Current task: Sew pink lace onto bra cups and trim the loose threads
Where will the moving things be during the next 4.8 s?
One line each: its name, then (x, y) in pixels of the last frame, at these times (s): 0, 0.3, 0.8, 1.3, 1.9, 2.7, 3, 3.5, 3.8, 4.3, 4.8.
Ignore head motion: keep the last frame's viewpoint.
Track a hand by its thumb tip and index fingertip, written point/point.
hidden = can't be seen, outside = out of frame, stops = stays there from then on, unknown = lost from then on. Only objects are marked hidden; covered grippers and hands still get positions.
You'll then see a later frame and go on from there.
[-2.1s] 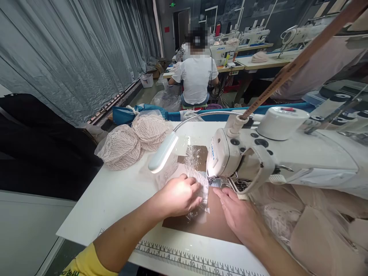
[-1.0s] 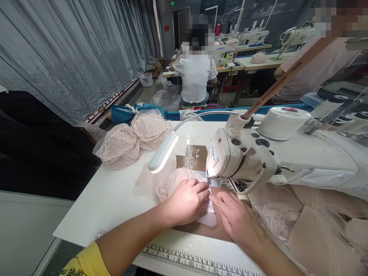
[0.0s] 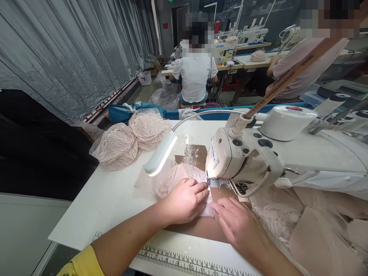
pink lace bra cup: (186, 184) (185, 177) (183, 170) (178, 172) (199, 238) (187, 243) (186, 242) (188, 249) (188, 253) (194, 249) (195, 258)
black thread snips: hidden hidden hidden (265, 246) (250, 222) (217, 207) (210, 207) (210, 211) (208, 211) (214, 210) (210, 214)
left hand: (206, 202)/(211, 192) (199, 195)/(207, 186) (197, 189)/(205, 180) (194, 185)/(197, 174) (197, 228)/(204, 207) (196, 212)/(199, 206) (198, 214)/(203, 208) (201, 220)/(200, 220) (203, 223)/(187, 221) (180, 219)/(192, 204) (185, 214)/(197, 193)
right hand: (223, 210)/(211, 206) (222, 203)/(209, 193) (223, 200)/(210, 191) (253, 221)/(255, 228) (252, 223)/(245, 219) (210, 206)/(201, 195) (205, 210)/(199, 201) (203, 211)/(201, 210) (200, 211)/(199, 214) (204, 212)/(209, 220) (196, 213)/(195, 215)

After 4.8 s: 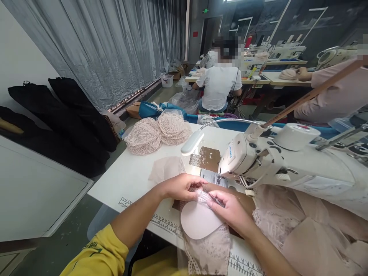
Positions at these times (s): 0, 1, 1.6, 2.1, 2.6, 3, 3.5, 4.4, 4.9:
pink lace bra cup: (204, 225) (205, 231) (205, 232) (199, 224) (223, 241) stops
pink lace bra cup: (168, 169) (168, 169) (168, 169) (180, 177) (183, 191) (183, 206) (186, 210) (189, 211) (190, 213)
black thread snips: (219, 202) (220, 203) (223, 198) (205, 211) (219, 195) (219, 196) (222, 194) (217, 197) (218, 199)
left hand: (198, 197)/(209, 185) (210, 206)/(210, 206) (212, 206)/(201, 210) (186, 173)/(191, 161) (198, 179)/(196, 182) (204, 193)/(202, 187) (207, 197)/(202, 196) (209, 196)/(206, 197) (206, 201)/(206, 199)
right hand: (207, 198)/(205, 201) (215, 203)/(209, 201) (214, 194)/(212, 197) (210, 214)/(196, 209) (209, 193)/(208, 193) (209, 192)/(210, 200) (211, 194)/(210, 192) (212, 195)/(207, 193) (208, 194)/(206, 192)

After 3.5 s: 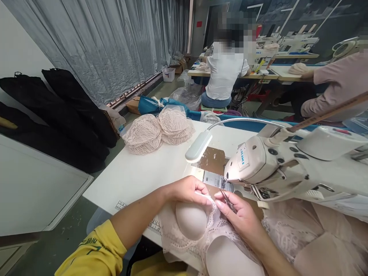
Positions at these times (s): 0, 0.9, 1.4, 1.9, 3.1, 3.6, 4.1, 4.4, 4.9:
pink lace bra cup: (189, 222) (192, 224) (193, 225) (195, 218) (198, 224) (200, 226) (198, 222) (198, 222) (198, 225)
black thread snips: (229, 202) (223, 205) (224, 207) (224, 201) (220, 202) (225, 207) (223, 204) stops
left hand: (213, 206)/(206, 203) (215, 205)/(210, 205) (211, 210)/(210, 206) (202, 196)/(198, 194) (218, 204)/(213, 203) (211, 209)/(200, 205) (211, 203)/(208, 200) (214, 202)/(212, 202) (214, 208)/(211, 208)

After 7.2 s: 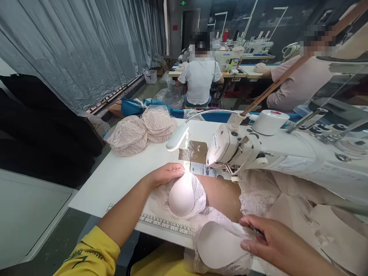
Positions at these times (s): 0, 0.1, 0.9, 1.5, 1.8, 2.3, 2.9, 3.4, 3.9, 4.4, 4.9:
pink lace bra cup: (220, 245) (221, 245) (218, 240) (218, 240) (218, 240) (217, 244) (162, 199) (153, 121) (158, 121) stops
pink lace bra cup: (182, 196) (182, 196) (179, 206) (178, 209) (178, 209) (177, 209) (138, 190) (129, 137) (128, 134) stops
black thread snips: (254, 231) (251, 234) (205, 190) (197, 188) (204, 185) (248, 241) (176, 180) (201, 193) (229, 208) (320, 236) outside
pink bra cup with lace and mesh: hidden hidden hidden hidden hidden hidden hidden hidden hidden (278, 219) (282, 266)
left hand: (186, 172)/(184, 177) (186, 172)/(184, 177) (191, 190)/(189, 185) (194, 191)/(192, 191) (193, 191)/(193, 190) (177, 197)/(188, 184) (124, 181)/(121, 184) (125, 132)/(126, 129) (134, 137)/(131, 125) (222, 207)/(224, 199) outside/(273, 272)
right hand: (244, 237)/(243, 225) (241, 244)/(243, 238) (194, 188)/(193, 180) (194, 188)/(191, 185) (198, 183)/(196, 184) (236, 240)/(243, 250) (169, 181)/(170, 188) (155, 127)/(154, 123) (224, 206)/(219, 208) (300, 224)/(297, 217) outside/(306, 271)

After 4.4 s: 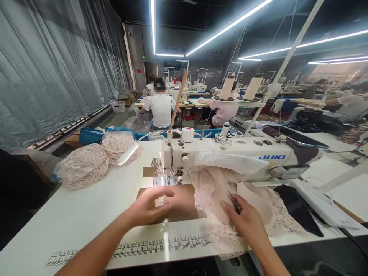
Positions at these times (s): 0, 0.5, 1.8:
black thread snips: (236, 205) (245, 235) (154, 217)
pink bra cup with lace and mesh: (216, 203) (211, 231) (123, 219)
left hand: (170, 204)/(174, 198) (201, 237)/(203, 238) (142, 234)/(149, 205)
right hand: (224, 201)/(226, 197) (233, 230)/(226, 231) (145, 221)/(144, 223)

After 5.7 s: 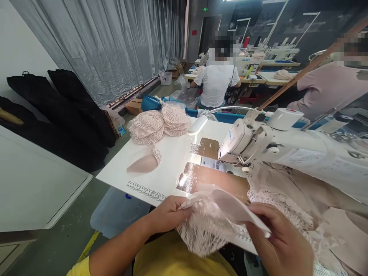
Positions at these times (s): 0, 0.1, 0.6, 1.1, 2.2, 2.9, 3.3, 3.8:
pink bra cup with loose lace: (219, 217) (213, 228) (213, 220) (210, 209) (198, 207) (198, 210) (203, 209) (207, 206)
left hand: (195, 211)/(196, 220) (197, 229)/(211, 236) (203, 217)/(207, 213) (209, 202)/(199, 210) (198, 209)/(201, 181) (201, 196)/(198, 199) (207, 203)/(202, 201) (208, 184)/(202, 188)
right hand: (246, 217)/(246, 212) (223, 223)/(220, 224) (214, 214)/(207, 206) (223, 200)/(221, 213) (205, 198)/(205, 206) (204, 193)/(209, 206) (209, 193)/(212, 204) (219, 187)/(219, 196)

